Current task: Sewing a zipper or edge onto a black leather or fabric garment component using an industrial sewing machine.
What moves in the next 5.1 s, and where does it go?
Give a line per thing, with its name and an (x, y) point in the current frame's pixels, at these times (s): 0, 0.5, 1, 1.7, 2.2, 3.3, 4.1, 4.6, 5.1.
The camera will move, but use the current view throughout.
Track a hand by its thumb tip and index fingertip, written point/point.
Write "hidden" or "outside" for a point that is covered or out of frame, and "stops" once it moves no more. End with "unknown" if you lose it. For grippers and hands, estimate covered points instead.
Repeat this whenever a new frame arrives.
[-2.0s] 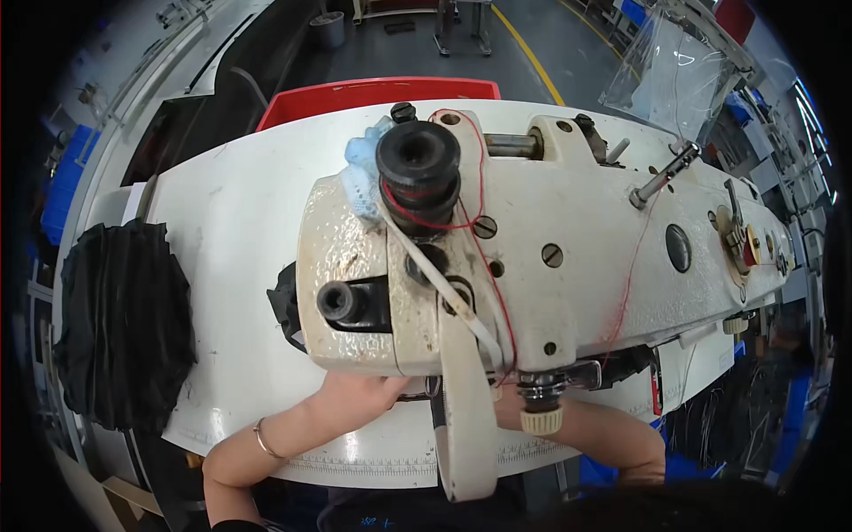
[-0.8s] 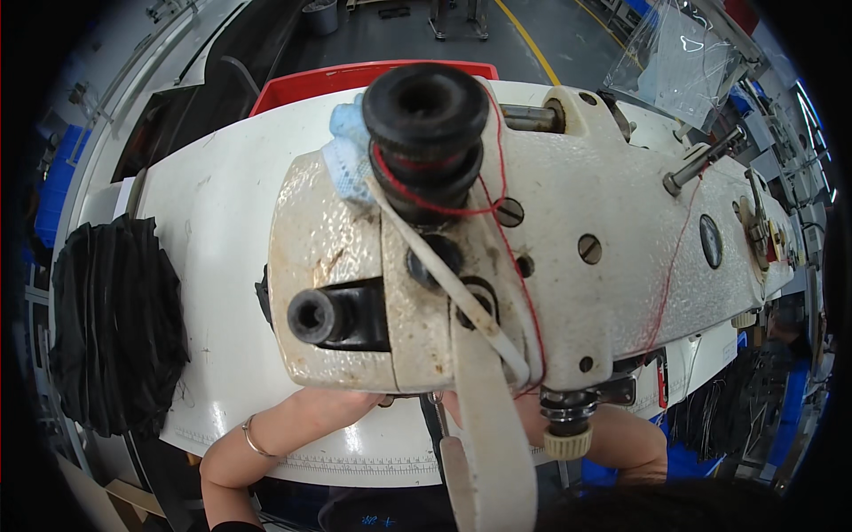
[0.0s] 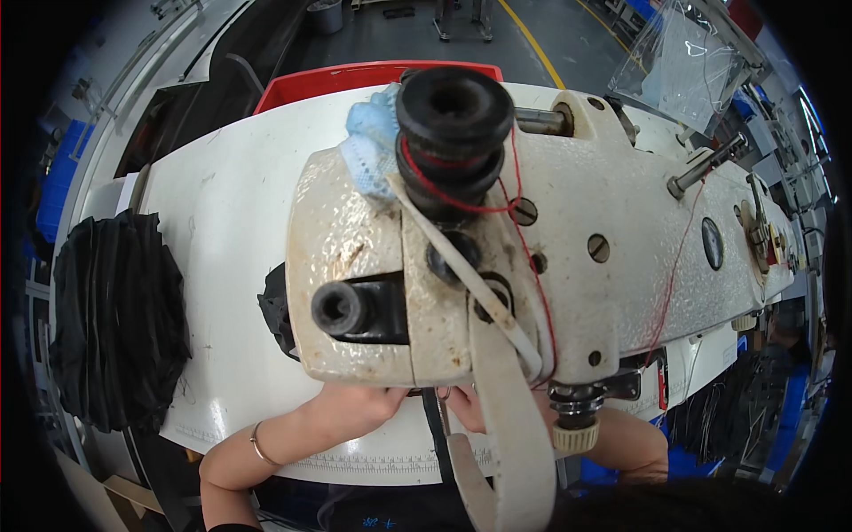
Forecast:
black fabric garment piece: (277, 309) (286, 308) (280, 284) (293, 289) (300, 353) (316, 394) (349, 363) (338, 384) (357, 395)
black zipper strip: (437, 428) (435, 426) (439, 429) (436, 416) (440, 468) (428, 436) (434, 427) (436, 398) (433, 418)
left hand: (400, 386)/(417, 366) (393, 384)/(412, 358) (392, 371)/(411, 348) (360, 373)/(370, 350) (398, 402)/(416, 380) (406, 412)/(419, 396) (377, 467)/(377, 458) (353, 461)/(372, 447) (396, 491)/(414, 478)
right hand: (446, 393)/(437, 373) (441, 402)/(423, 374) (436, 384)/(435, 368) (471, 382)/(465, 373) (456, 397)/(442, 386) (460, 424)/(445, 401) (441, 508)/(419, 489) (461, 487)/(449, 469) (462, 495)/(450, 476)

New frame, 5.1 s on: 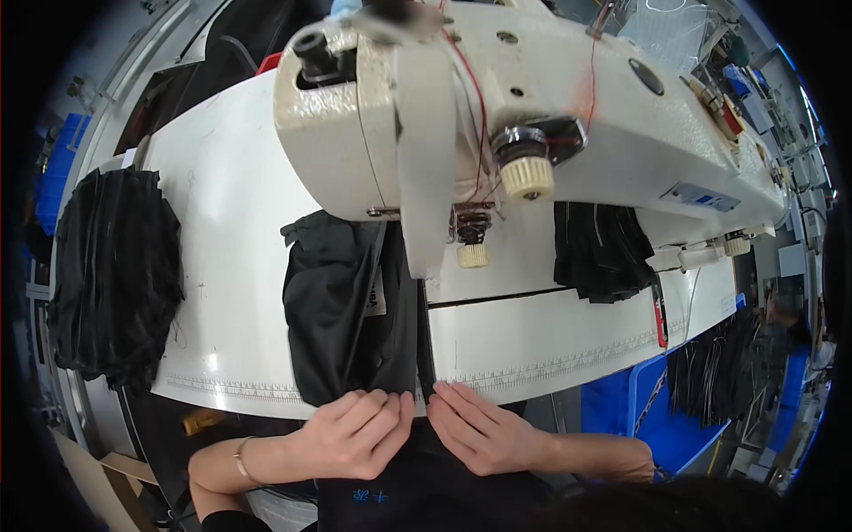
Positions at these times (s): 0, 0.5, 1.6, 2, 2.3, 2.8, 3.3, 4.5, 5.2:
black fabric garment piece: (346, 311) (343, 306) (301, 273) (350, 311) (349, 311) (349, 309) (326, 322) hidden (406, 319)
black zipper strip: (425, 346) (426, 344) (436, 353) (428, 351) (428, 351) (427, 373) (417, 354) hidden hidden
left hand: (383, 420)/(402, 403) (387, 409)/(407, 388) (253, 310)/(266, 296) (396, 405)/(407, 390) (400, 403)/(413, 387) (400, 405)/(415, 383) (400, 332)/(415, 306) (371, 309)/(388, 294) (379, 314)/(401, 291)
right hand: (456, 434)/(442, 409) (454, 435)/(441, 411) (464, 430)/(455, 412) (447, 439)/(438, 415) (447, 439)/(438, 415) (451, 441)/(439, 416) (459, 364)/(451, 348) (450, 326)/(433, 305) (454, 284)/(442, 261)

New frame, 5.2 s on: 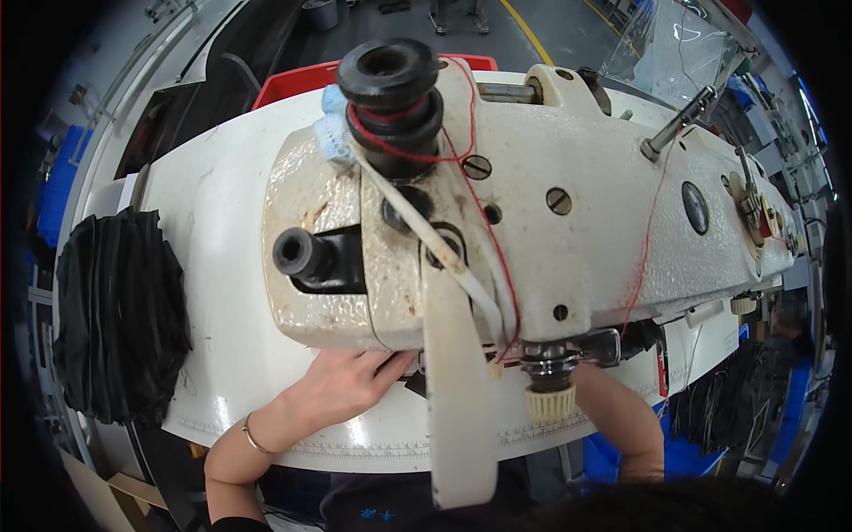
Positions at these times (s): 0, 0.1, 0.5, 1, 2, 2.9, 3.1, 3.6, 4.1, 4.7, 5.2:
black fabric garment piece: (415, 383) (418, 382) (287, 181) (317, 378) (265, 340) (271, 286) (283, 292) (305, 323) (277, 292) (290, 313) (283, 293)
black zipper strip: hidden hidden hidden (401, 481) (399, 436) (402, 423) (419, 383) (430, 463) (430, 463) (430, 463) (426, 400)
left hand: (388, 375)/(410, 354) (387, 374)/(411, 353) (384, 337)/(401, 316) (384, 446)/(412, 424) (384, 357)/(389, 331) (357, 325)/(370, 279) (288, 384)/(292, 358) (224, 370)/(260, 325) (335, 348)/(319, 320) (353, 365)/(359, 341) (375, 331)/(384, 299)
right hand: (463, 352)/(452, 324) (449, 380)/(444, 349) (459, 344)/(448, 321) outside/(407, 503) (417, 414)/(397, 399) (458, 399)/(430, 380) (446, 492)/(411, 480) (343, 336)/(333, 288) (361, 343)/(359, 328) (371, 407)/(366, 374) (442, 455)/(408, 420)

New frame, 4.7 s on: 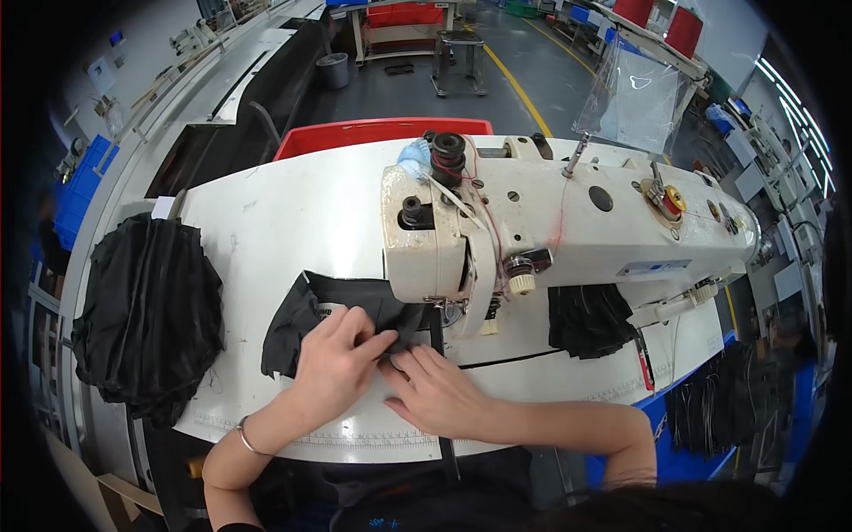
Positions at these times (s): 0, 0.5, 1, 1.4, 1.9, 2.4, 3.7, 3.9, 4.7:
black fabric garment piece: (326, 317) (317, 304) (283, 326) (281, 342) (276, 358) (273, 376) (308, 356) (304, 342) (313, 317)
black zipper strip: (445, 432) (439, 374) (436, 380) (434, 384) (432, 388) (439, 386) (437, 397) (436, 402) (434, 383)
left hand: (376, 360)/(383, 337) (393, 340)/(401, 313) (383, 368)/(390, 335) (395, 376)/(408, 349) (398, 388)/(410, 361) (384, 391)/(393, 376) (407, 383)/(421, 361) (405, 376)/(422, 349) (410, 363)/(424, 341)
right hand: (388, 404)/(386, 372) (451, 451)/(421, 412) (449, 386)/(447, 382) (452, 391)/(449, 388) (461, 394)/(465, 393) (465, 387)/(466, 379) (460, 389)/(444, 373) (449, 390)/(444, 381) (458, 369)/(433, 352)

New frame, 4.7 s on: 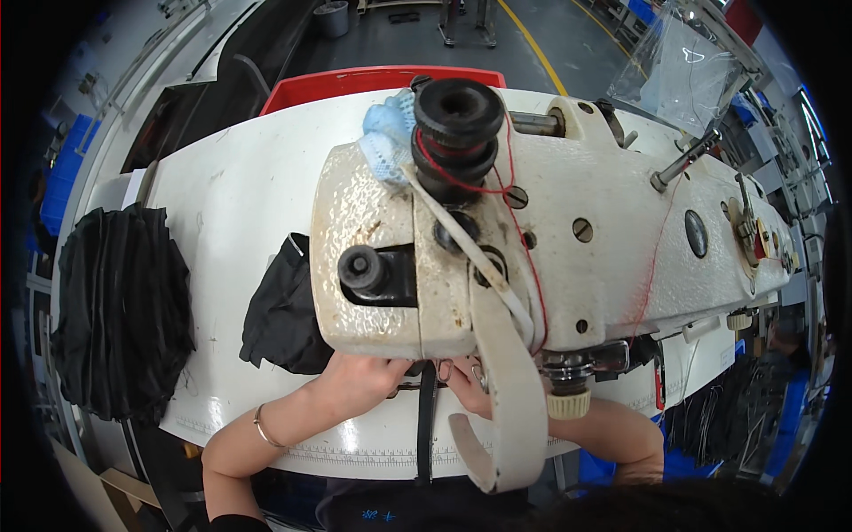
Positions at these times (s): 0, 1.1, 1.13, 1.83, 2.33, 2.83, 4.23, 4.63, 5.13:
black fabric garment piece: (285, 317) (298, 311) (298, 313) (279, 318) (288, 383) (273, 343) (360, 376) (359, 380) (345, 381)
black zipper strip: (426, 419) (425, 405) (424, 407) (431, 425) (429, 436) (426, 409) (433, 393) (425, 396) hidden
left hand: (401, 370)/(418, 346) (395, 374)/(401, 359) (392, 377)/(399, 362) (353, 335)/(378, 320) (412, 397)/(415, 387) (391, 369)/(409, 351) (411, 453)/(423, 439) (412, 453)/(427, 436) (413, 413)/(428, 394)
right hand: (456, 374)/(428, 357) (470, 363)/(445, 344) (468, 365)/(445, 345) (464, 391)/(454, 382) (450, 414)/(453, 392) (446, 391)/(448, 377) (462, 456)/(454, 441) (465, 460)/(457, 445) (465, 422)/(450, 402)

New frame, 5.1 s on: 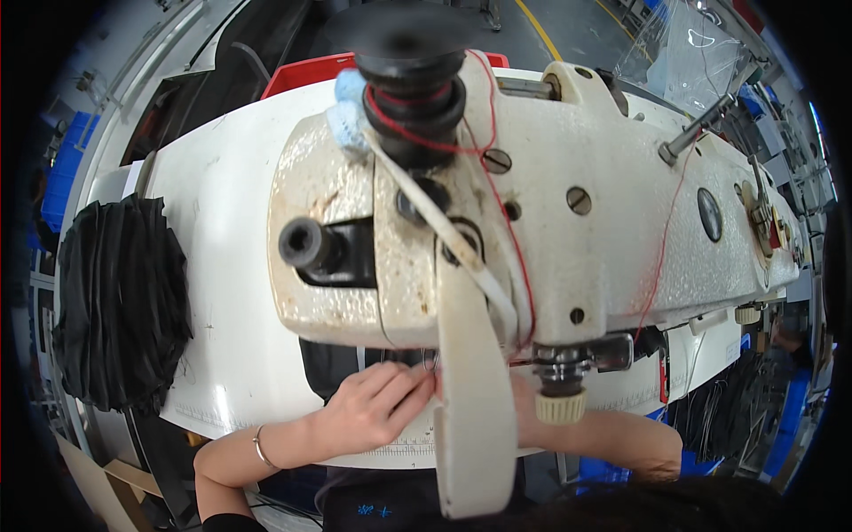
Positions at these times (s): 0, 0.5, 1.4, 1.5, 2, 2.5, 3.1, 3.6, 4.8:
black fabric garment piece: (339, 366) hidden hidden hidden hidden hidden hidden hidden (314, 350)
left hand: (409, 399)/(424, 380) (390, 357)/(406, 341) (365, 339)/(371, 316) (392, 375)/(401, 339) (394, 393)/(406, 347) (376, 357)/(392, 329) (394, 383)/(402, 345) (391, 392)/(409, 356) (391, 359)/(405, 340)
right hand: (463, 409)/(448, 389) (456, 370)/(461, 362) (456, 378)/(457, 372) (473, 377)/(469, 368) (473, 371)/(466, 355) (476, 373)/(471, 360) (472, 375)/(469, 365) stops

